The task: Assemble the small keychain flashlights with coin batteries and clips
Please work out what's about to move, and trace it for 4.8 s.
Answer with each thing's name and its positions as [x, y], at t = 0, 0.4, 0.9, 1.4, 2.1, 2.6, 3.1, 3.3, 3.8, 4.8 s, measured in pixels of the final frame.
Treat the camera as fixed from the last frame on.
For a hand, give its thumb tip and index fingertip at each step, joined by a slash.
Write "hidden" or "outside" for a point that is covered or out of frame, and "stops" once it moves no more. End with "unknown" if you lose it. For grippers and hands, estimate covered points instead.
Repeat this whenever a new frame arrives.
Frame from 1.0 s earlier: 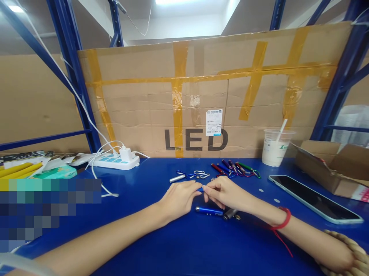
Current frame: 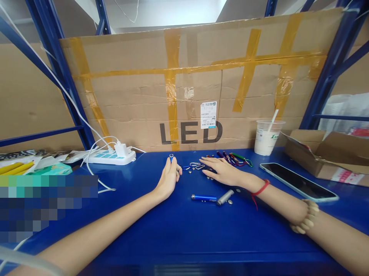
blue keychain flashlight: [171, 159] [175, 162] [172, 161] [177, 165] [179, 165] [182, 168] [180, 166] [182, 167] [181, 166] [184, 170]
metal carabiner clip: [199, 167] [201, 171] [193, 173] [193, 163] [191, 168] [189, 169] [190, 170] [187, 173] [185, 173] [191, 177]
left hand: [177, 155]/[180, 169] [182, 157]/[181, 166] [181, 159]/[178, 164] [187, 164]/[182, 166] [192, 166]/[183, 169] [190, 168]/[184, 172] [192, 165]/[185, 170] [192, 168]/[186, 170] [191, 167]/[183, 170] [194, 171]/[187, 176]
right hand: [202, 171]/[197, 162] [202, 170]/[201, 171] [190, 175]/[186, 174] [198, 166]/[191, 162] [192, 167]/[185, 163] [193, 176]/[189, 174] [193, 174]/[192, 170] [191, 175]/[191, 170] [192, 174]/[188, 169] [193, 179]/[197, 182]

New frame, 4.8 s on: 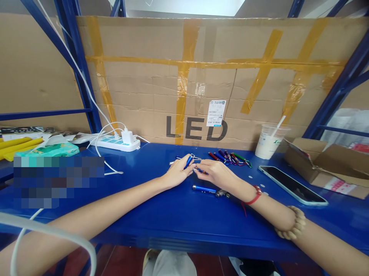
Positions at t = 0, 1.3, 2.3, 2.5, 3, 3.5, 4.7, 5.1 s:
blue keychain flashlight: [189, 162] [187, 161] [187, 163] [188, 164] [189, 169] [244, 147] hidden hidden
silver keychain flashlight: [221, 192] [221, 192] [221, 192] [221, 192] [221, 192] [221, 192] [212, 179] [212, 164]
silver keychain flashlight: [172, 163] [172, 163] hidden hidden hidden [183, 161] [186, 153] [187, 166]
metal carabiner clip: [196, 168] [195, 167] [195, 159] [195, 159] hidden hidden hidden hidden
left hand: [197, 164]/[190, 168] [196, 160]/[190, 166] [196, 162]/[185, 172] [193, 165]/[188, 173] [192, 170]/[191, 168] [182, 157]/[180, 153] [183, 155]/[188, 155] [188, 165]/[190, 165]
right hand: [196, 171]/[198, 174] [195, 171]/[195, 175] [199, 163]/[192, 160] [197, 164]/[191, 157] [195, 169]/[187, 165] [248, 146]/[244, 145] [215, 183]/[211, 179] [212, 166]/[212, 165]

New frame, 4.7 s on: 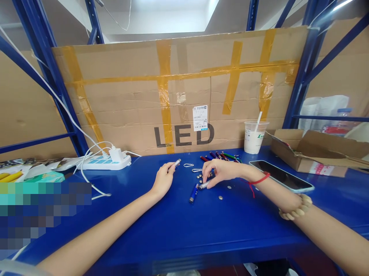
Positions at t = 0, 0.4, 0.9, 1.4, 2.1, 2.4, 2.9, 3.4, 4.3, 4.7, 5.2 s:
blue keychain flashlight: [194, 192] [194, 192] [194, 192] [194, 192] [194, 192] [196, 191] [187, 179] hidden hidden [187, 177] [187, 177]
silver keychain flashlight: [205, 185] [202, 169] [191, 171] [183, 168] [187, 170] [187, 177] [178, 170] [184, 172] [185, 173] [179, 169] [183, 170]
silver keychain flashlight: [176, 163] [180, 176] [178, 175] [176, 175] [175, 176] [175, 176] [175, 176] hidden hidden hidden hidden
silver coin battery: hidden hidden hidden hidden hidden hidden [200, 179] [191, 163] [186, 170] hidden hidden
left hand: [174, 165]/[179, 164] [181, 174]/[183, 173] [191, 175]/[192, 174] [188, 166]/[186, 169] [192, 167]/[190, 182] [201, 192]/[191, 186] [186, 179]/[181, 178] [191, 170]/[189, 180] [190, 173]/[191, 178] [185, 167]/[184, 175] [188, 168]/[191, 171]
right hand: [207, 188]/[203, 184] [203, 171]/[203, 170] [192, 174]/[187, 171] [220, 195]/[211, 188] [207, 188]/[204, 184] [205, 186]/[203, 182] [203, 184]/[200, 181] [193, 165]/[191, 165] [191, 176]/[187, 174] [193, 167]/[193, 165] [196, 177]/[194, 176]

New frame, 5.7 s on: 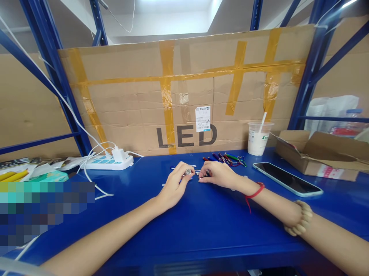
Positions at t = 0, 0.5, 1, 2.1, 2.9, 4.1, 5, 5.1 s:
silver keychain flashlight: [187, 173] [187, 176] [186, 176] [184, 175] [185, 174] [173, 167] [180, 168] [183, 170]
silver coin battery: [199, 179] [193, 164] [188, 169] hidden hidden hidden hidden hidden
left hand: [192, 171]/[194, 177] [195, 178]/[189, 182] [193, 180]/[190, 180] [188, 177]/[184, 180] [189, 177]/[186, 179] [179, 168]/[176, 170] [184, 167]/[184, 172] [187, 168]/[188, 173]
right hand: [200, 180]/[200, 179] [194, 167]/[191, 167] [194, 172]/[189, 173] [202, 177]/[202, 177] [196, 176]/[199, 177] [207, 164]/[205, 164] [203, 166]/[206, 168] [200, 161]/[201, 163]

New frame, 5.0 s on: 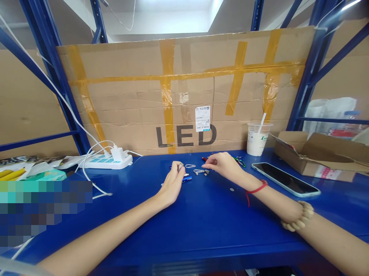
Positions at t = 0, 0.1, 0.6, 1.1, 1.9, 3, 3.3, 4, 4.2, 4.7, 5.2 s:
silver keychain flashlight: [179, 168] [183, 169] [190, 173] [190, 179] [189, 177] [188, 174] [188, 174] [190, 182] [190, 182] [188, 177] [190, 178]
silver flashlight end cap: [203, 166] [200, 162] [194, 170] [194, 175] [194, 174] [193, 173] [193, 172] [195, 181] [194, 181] [194, 174] [194, 175]
left hand: [184, 166]/[183, 172] [186, 168]/[188, 172] [192, 174]/[194, 180] [193, 179]/[194, 186] [192, 177]/[195, 181] [190, 175]/[196, 171] [190, 174]/[195, 175] [192, 183]/[192, 184] [191, 183]/[191, 185] [193, 178]/[193, 181] [193, 178]/[190, 188]
right hand: [202, 166]/[205, 168] [200, 161]/[200, 163] [196, 168]/[196, 171] [194, 174]/[194, 176] [195, 173]/[195, 175] [192, 174]/[197, 179] [194, 173]/[196, 173] [193, 180]/[198, 183] [191, 181]/[198, 185] [194, 176]/[195, 177] [192, 176]/[195, 177]

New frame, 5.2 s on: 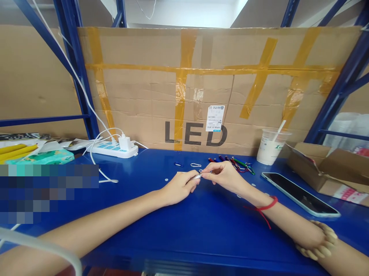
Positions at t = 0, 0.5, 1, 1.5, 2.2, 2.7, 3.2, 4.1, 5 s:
left hand: [200, 177]/[196, 187] [197, 176]/[199, 183] [197, 174]/[200, 176] [198, 179]/[197, 186] [199, 183]/[202, 185] [198, 179]/[204, 175] [195, 171]/[199, 172] [197, 179]/[201, 184] [196, 174]/[200, 171]
right hand: [200, 175]/[201, 177] [196, 174]/[200, 178] [199, 171]/[197, 174] [199, 179]/[201, 180] [199, 183]/[205, 186] [199, 176]/[203, 183] [201, 172]/[199, 170] [199, 179]/[201, 182] [199, 174]/[201, 176]

